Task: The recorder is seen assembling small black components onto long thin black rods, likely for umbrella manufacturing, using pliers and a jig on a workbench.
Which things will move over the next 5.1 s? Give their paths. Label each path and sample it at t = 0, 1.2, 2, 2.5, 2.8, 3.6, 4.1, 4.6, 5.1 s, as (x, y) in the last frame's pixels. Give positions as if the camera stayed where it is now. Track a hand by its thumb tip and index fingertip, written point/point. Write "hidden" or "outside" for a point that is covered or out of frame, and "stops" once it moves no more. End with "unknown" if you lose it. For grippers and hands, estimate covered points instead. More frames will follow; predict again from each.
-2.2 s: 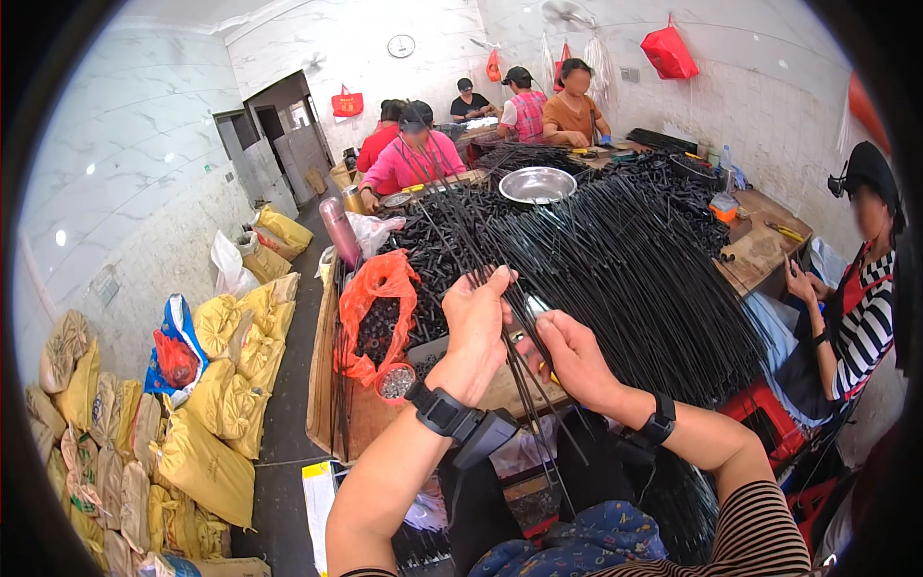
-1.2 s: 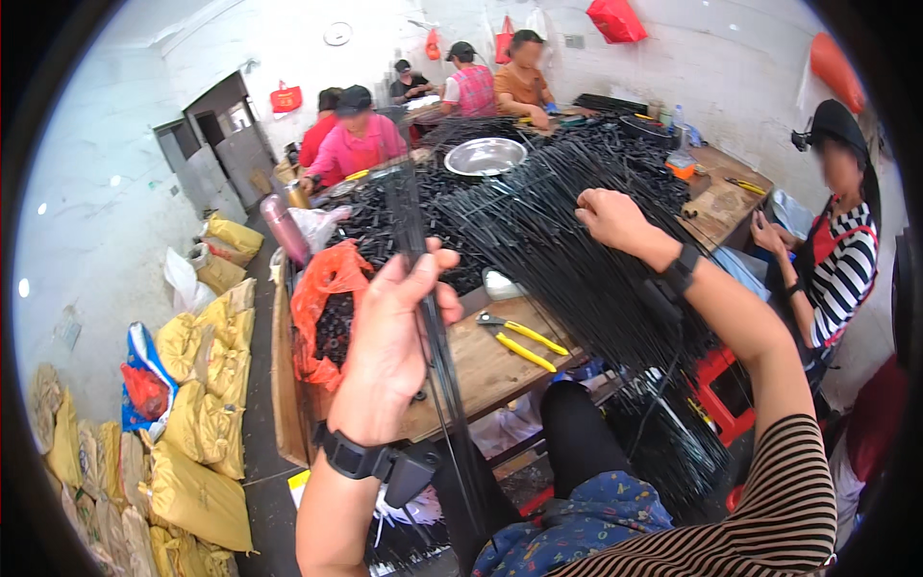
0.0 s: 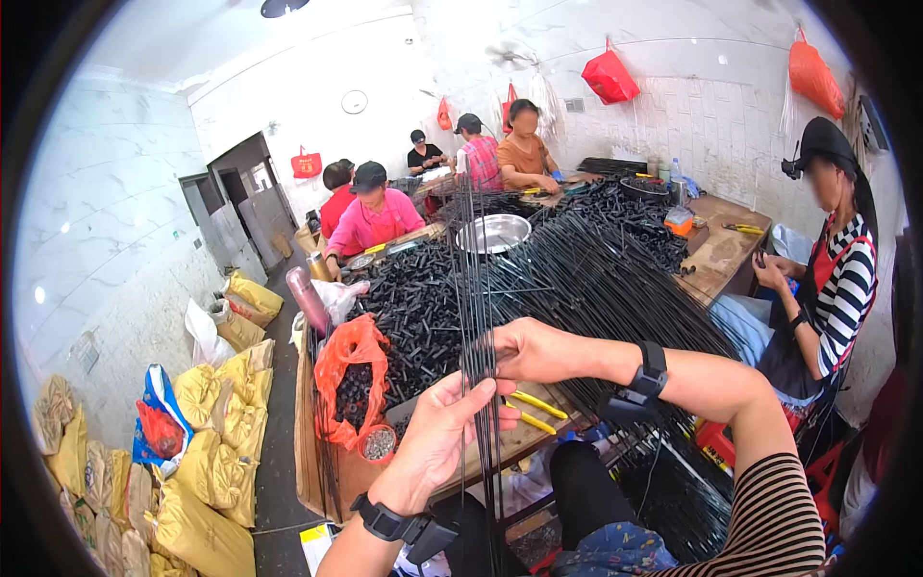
bundle of thin black umbrella ribs: (480, 361) (444, 426) (482, 457) (481, 456) (473, 451) stops
left hand: (488, 379)/(501, 376) (452, 411)/(465, 405) (499, 483)/(507, 478) (503, 489)/(505, 479) (501, 482)/(500, 473) (493, 511)/(470, 468) (508, 481)/(488, 436) (512, 488)/(484, 431) (512, 478)/(481, 429)
right hand: (488, 375)/(471, 370) (455, 401)/(453, 396) (486, 391)/(473, 375) (533, 402)/(534, 396) (636, 531)/(635, 530) (501, 415)/(502, 426) (490, 411)/(490, 405) (473, 414)/(472, 400) (485, 397)/(484, 393)

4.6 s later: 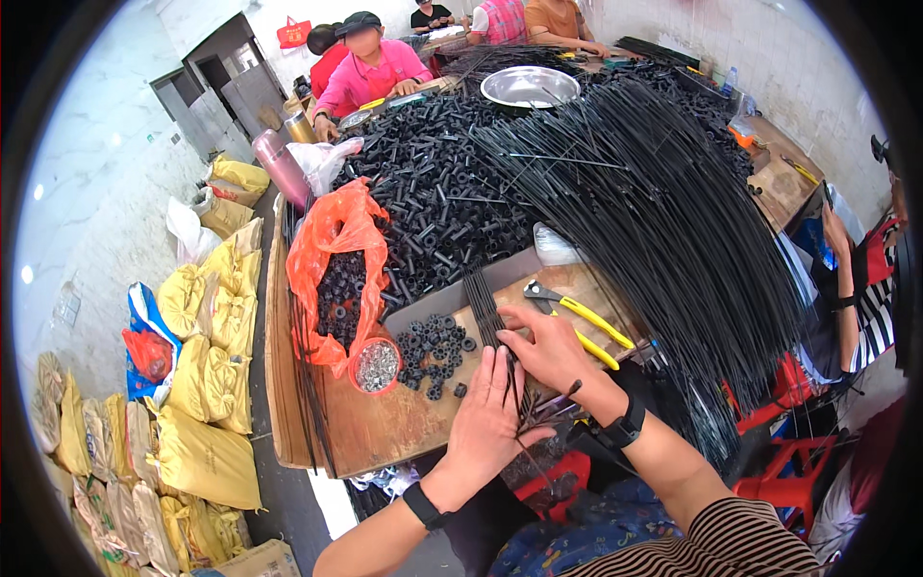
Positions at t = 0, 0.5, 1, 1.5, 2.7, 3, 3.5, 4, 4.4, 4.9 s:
right hand: (505, 332)/(502, 310) (532, 320)/(527, 309) (495, 252)/(489, 245) (463, 249)/(456, 246) (459, 261)/(454, 243) (476, 254)/(463, 256) (470, 267)/(462, 270) (472, 261)/(467, 261) (448, 275)/(451, 265) (472, 248)/(471, 250)

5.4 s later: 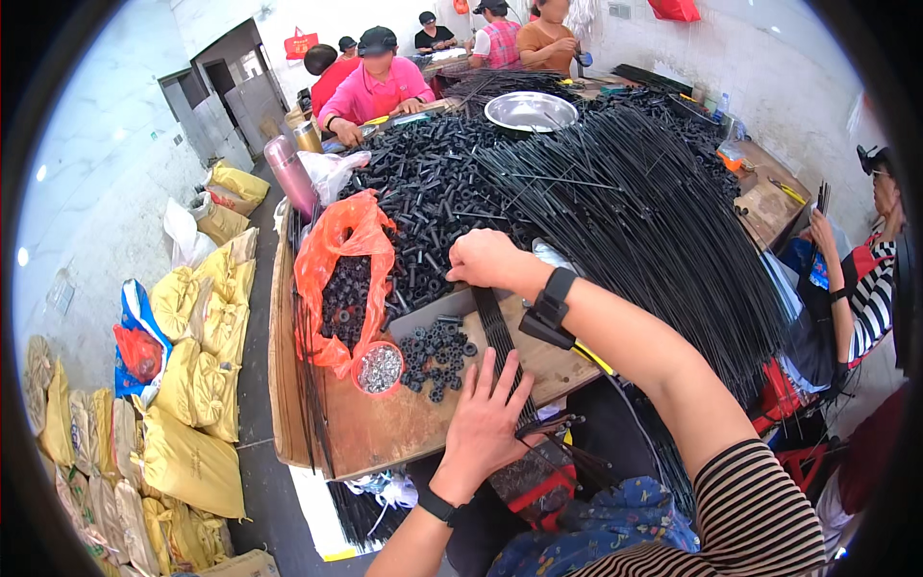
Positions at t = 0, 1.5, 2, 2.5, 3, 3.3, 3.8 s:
left hand: (548, 425)/(528, 376) (545, 418)/(523, 366) (547, 420)/(525, 367) (551, 418)/(525, 356) stops
right hand: (453, 278)/(463, 269) (567, 251)/(565, 250) (563, 252)/(562, 247) (546, 239)/(549, 240) (530, 224)/(534, 223) (505, 263)/(501, 263) (508, 265)/(506, 265)

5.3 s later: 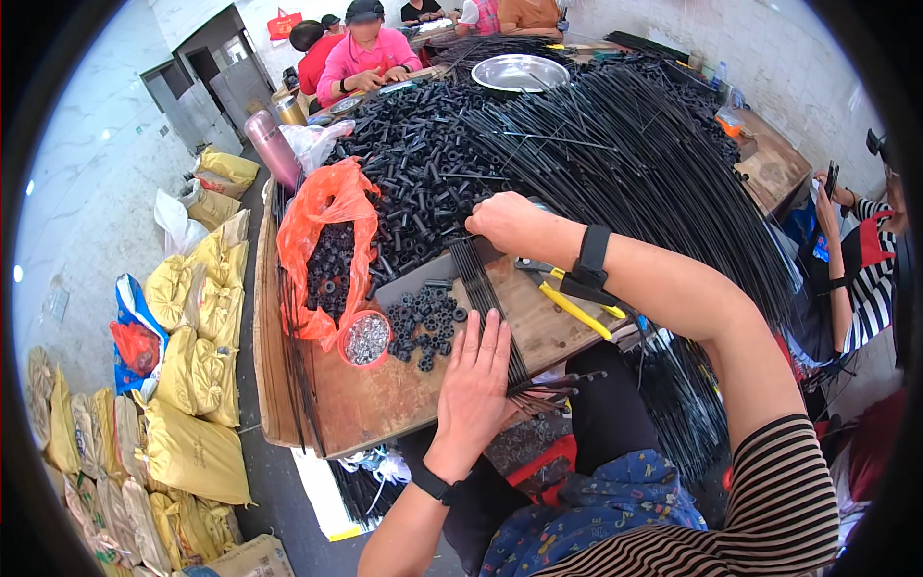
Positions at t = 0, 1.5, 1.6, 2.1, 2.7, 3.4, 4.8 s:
right hand: (488, 233)/(485, 232) (517, 203)/(516, 203) (544, 202)/(543, 200) (542, 210)/(538, 207) (546, 211)/(543, 209) (498, 218)/(499, 215) (485, 229)/(488, 229)

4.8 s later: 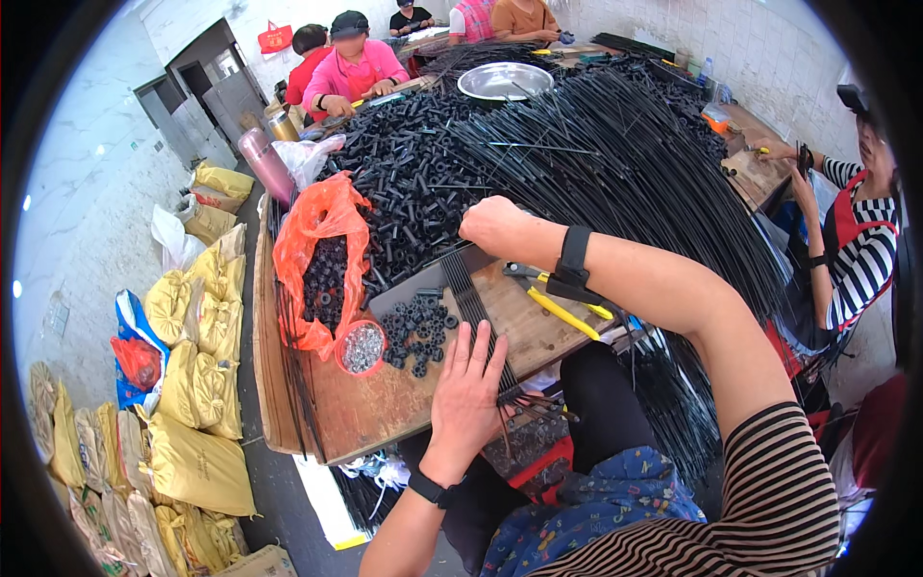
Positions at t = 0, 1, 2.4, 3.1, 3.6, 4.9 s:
bundle of thin black umbrella ribs: (486, 338) (473, 331) (491, 341) (493, 342) (489, 338) (446, 348)
left hand: (529, 395)/(500, 340) (505, 396)/(493, 345) (540, 398)/(508, 340) (529, 399)/(509, 338) (534, 396)/(505, 342) (507, 396)/(486, 334)
right hand: (477, 237)/(480, 237) (451, 248)/(456, 248) (473, 235)/(454, 231) (470, 236)/(452, 230) (471, 236)/(453, 233) (489, 222)/(491, 222)

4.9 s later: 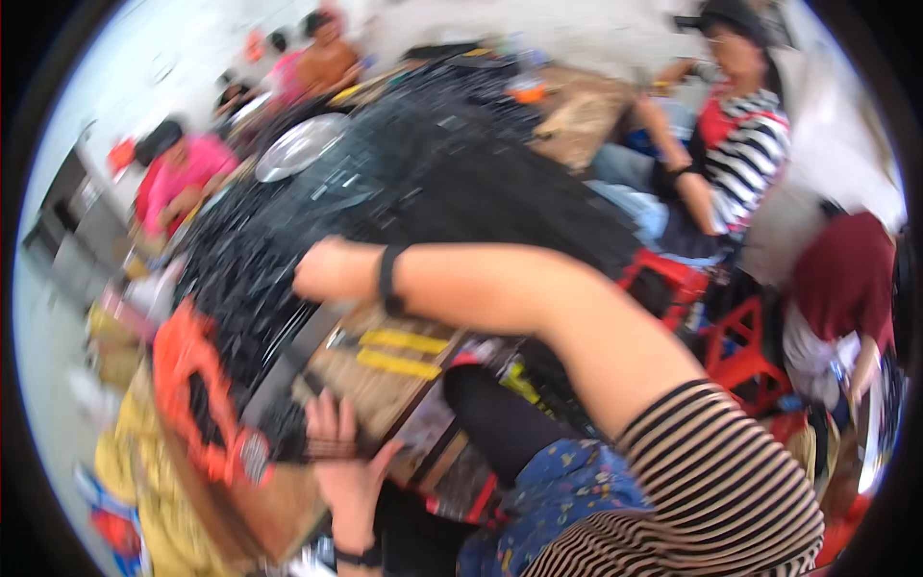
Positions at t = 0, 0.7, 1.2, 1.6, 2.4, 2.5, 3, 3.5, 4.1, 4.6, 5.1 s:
bundle of thin black umbrella ribs: (320, 426) (347, 413) (317, 439) (320, 436) (323, 427) (320, 428) (327, 430) (353, 406) (362, 411) (179, 487) (244, 411)
thin silver wire: hidden hidden (286, 392) (288, 385) (288, 370) (289, 372) (273, 397) (328, 386) (396, 431) hidden hidden
left hand: (395, 446)/(347, 401) (386, 425)/(389, 410) (296, 401)/(290, 376) (300, 397)/(294, 374) (309, 384)/(312, 361) (308, 382)/(311, 359) (314, 393)/(331, 376) (399, 433)/(395, 418) (400, 437)/(401, 424) (201, 473)/(230, 460) (103, 311)/(126, 310)
right hand: (319, 293)/(322, 292) (357, 320)/(338, 315) (320, 373)/(298, 368) (316, 371)/(302, 365) (329, 350)/(298, 348) (328, 349)/(301, 349) (322, 357)/(296, 346) (352, 336)/(327, 325) (332, 330)/(303, 330) (301, 344)/(295, 340) (356, 462)/(368, 461)

